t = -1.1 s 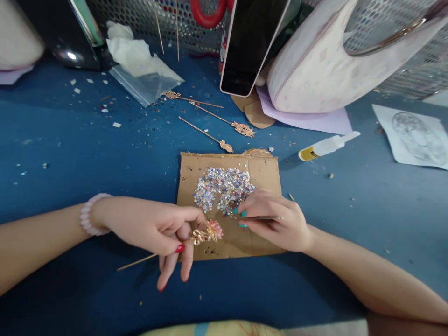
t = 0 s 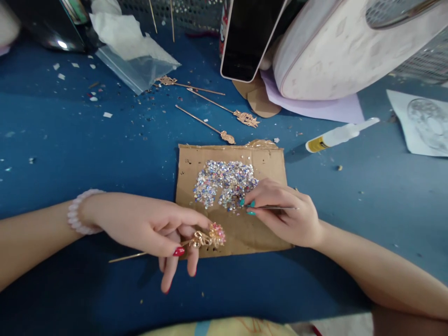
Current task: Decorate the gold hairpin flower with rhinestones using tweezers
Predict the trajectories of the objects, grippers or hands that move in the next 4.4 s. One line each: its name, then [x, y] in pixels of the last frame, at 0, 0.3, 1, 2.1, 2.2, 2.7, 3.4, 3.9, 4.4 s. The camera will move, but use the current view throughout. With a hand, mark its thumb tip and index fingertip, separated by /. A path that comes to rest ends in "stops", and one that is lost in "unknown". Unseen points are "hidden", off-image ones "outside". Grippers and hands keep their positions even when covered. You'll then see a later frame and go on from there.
metal tweezers: [267, 207] [267, 212] [271, 214] [273, 212] [275, 210] [276, 208] [278, 218] [278, 219] [284, 220]
left hand: [190, 254]/[228, 238] [189, 250]/[227, 247] [175, 270]/[224, 247] [179, 268]/[222, 248] [179, 267]/[223, 247] [181, 267]/[219, 246] [185, 266]/[224, 230] [185, 263]/[228, 223] [188, 262]/[229, 211]
right hand: [246, 203]/[249, 214] [246, 209]/[249, 218] [250, 209]/[251, 220] [249, 207]/[250, 218] [252, 205]/[251, 216] [251, 207]/[251, 216] [253, 209]/[251, 223] [253, 210]/[252, 223] [254, 216]/[254, 227]

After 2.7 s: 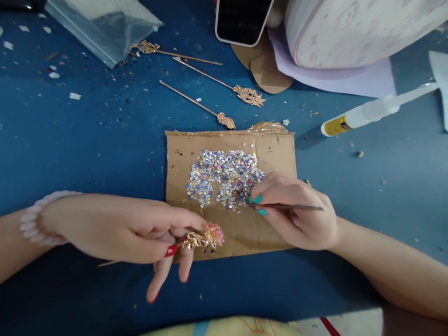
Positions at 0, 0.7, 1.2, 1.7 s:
gold hairpin with pink flower: [192, 241] [194, 234] [197, 231] [199, 229]
metal tweezers: [284, 206] [286, 219] [287, 220] [294, 222]
left hand: [175, 270]/[218, 244] [178, 270]/[224, 227] [179, 267]/[227, 219] [182, 266]/[229, 206]
right hand: [254, 204]/[253, 217] [255, 207]/[253, 224] [256, 207]/[254, 225] [256, 216]/[257, 230]

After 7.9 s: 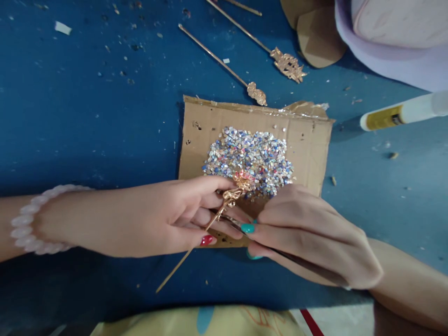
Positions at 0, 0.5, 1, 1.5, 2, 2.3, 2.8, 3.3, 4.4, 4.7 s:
metal tweezers: [283, 254] [274, 263] [267, 268] [276, 263] [271, 265] [272, 264] [278, 274] [274, 267] hidden hidden
left hand: [223, 244]/[276, 184] [221, 245]/[265, 186] [219, 241]/[263, 184] [221, 240]/[263, 175] [222, 236]/[265, 180] [221, 236]/[258, 180] [224, 242]/[269, 179] [224, 240]/[265, 180] [230, 240]/[258, 182] [233, 241]/[264, 181]
right hand: [251, 240]/[244, 235] [251, 241]/[241, 242] [244, 243]/[240, 248] [246, 249]/[243, 245] [241, 249]/[239, 242] [240, 247]/[238, 241] [238, 257]/[239, 249] [240, 256]/[237, 248] unknown

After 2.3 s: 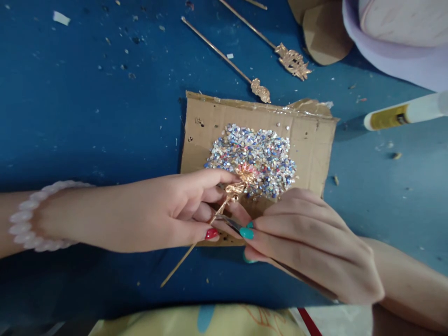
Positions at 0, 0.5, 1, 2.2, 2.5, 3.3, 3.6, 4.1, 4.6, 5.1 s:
gold hairpin with pink flower: [232, 191] [234, 193] [233, 192] [233, 192] [232, 191] [233, 193] [233, 193] [238, 196] [228, 200] [224, 199]
metal tweezers: [274, 262] [280, 272] [276, 266] hidden hidden [263, 266] [268, 264] [250, 256] [373, 209] [330, 188]
left hand: [224, 235]/[261, 178] [226, 241]/[272, 178] [226, 238]/[268, 178] [232, 238]/[261, 181] [235, 239]/[267, 180] [234, 238]/[266, 184] [232, 237]/[264, 184] [230, 232]/[271, 177] [224, 227]/[247, 198] [219, 223]/[241, 192]
right hand: [243, 245]/[240, 239] [240, 256]/[241, 247] [242, 255]/[239, 246] unknown

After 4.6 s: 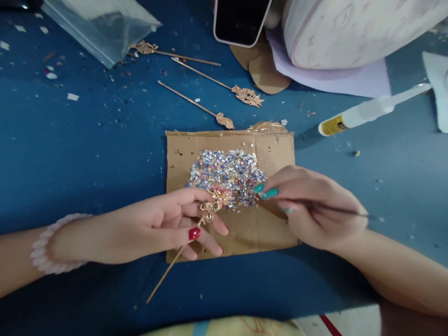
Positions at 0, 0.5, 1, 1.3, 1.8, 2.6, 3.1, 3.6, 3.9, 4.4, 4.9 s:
metal tweezers: [308, 203] [287, 190] [284, 193] [285, 194] [288, 196] [290, 189] [291, 191] [292, 192] [286, 194] [284, 195] [282, 192]
right hand: [266, 205]/[263, 214] [256, 185]/[256, 196] [254, 184]/[253, 197] [257, 185]/[253, 199] [258, 188]/[256, 201] [260, 182]/[254, 194] [261, 181]/[254, 195] [256, 184]/[253, 197] [254, 185]/[250, 197] [252, 188]/[249, 199] [250, 185]/[249, 196]

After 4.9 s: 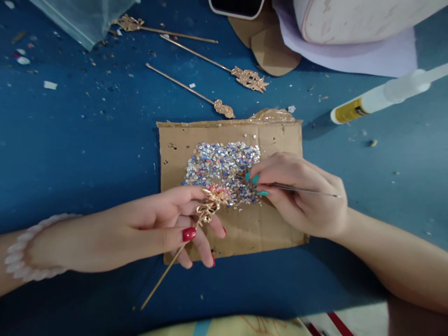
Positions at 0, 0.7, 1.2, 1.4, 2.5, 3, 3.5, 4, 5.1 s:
gold hairpin with pink flower: [204, 213] [205, 216] [205, 225] [205, 227] [204, 229] [204, 228] [204, 226] [204, 219] [205, 218]
metal tweezers: [288, 189] [289, 188] [273, 182] [272, 181] [287, 180] [287, 180] [285, 174] [282, 175] [284, 180]
left hand: [204, 230]/[226, 203] [203, 231]/[228, 209] [207, 245]/[225, 233] [206, 253]/[231, 236] [209, 248]/[225, 243] [206, 248]/[224, 241] [209, 244]/[224, 234] [208, 242]/[215, 231] [210, 248]/[221, 229]
right hand: [252, 180]/[251, 193] [249, 182]/[241, 189] [244, 177]/[235, 183] [245, 176]/[237, 183] [258, 170]/[248, 182] [260, 169]/[248, 180] [255, 165]/[242, 176] [253, 164]/[243, 177] [249, 173]/[247, 182]

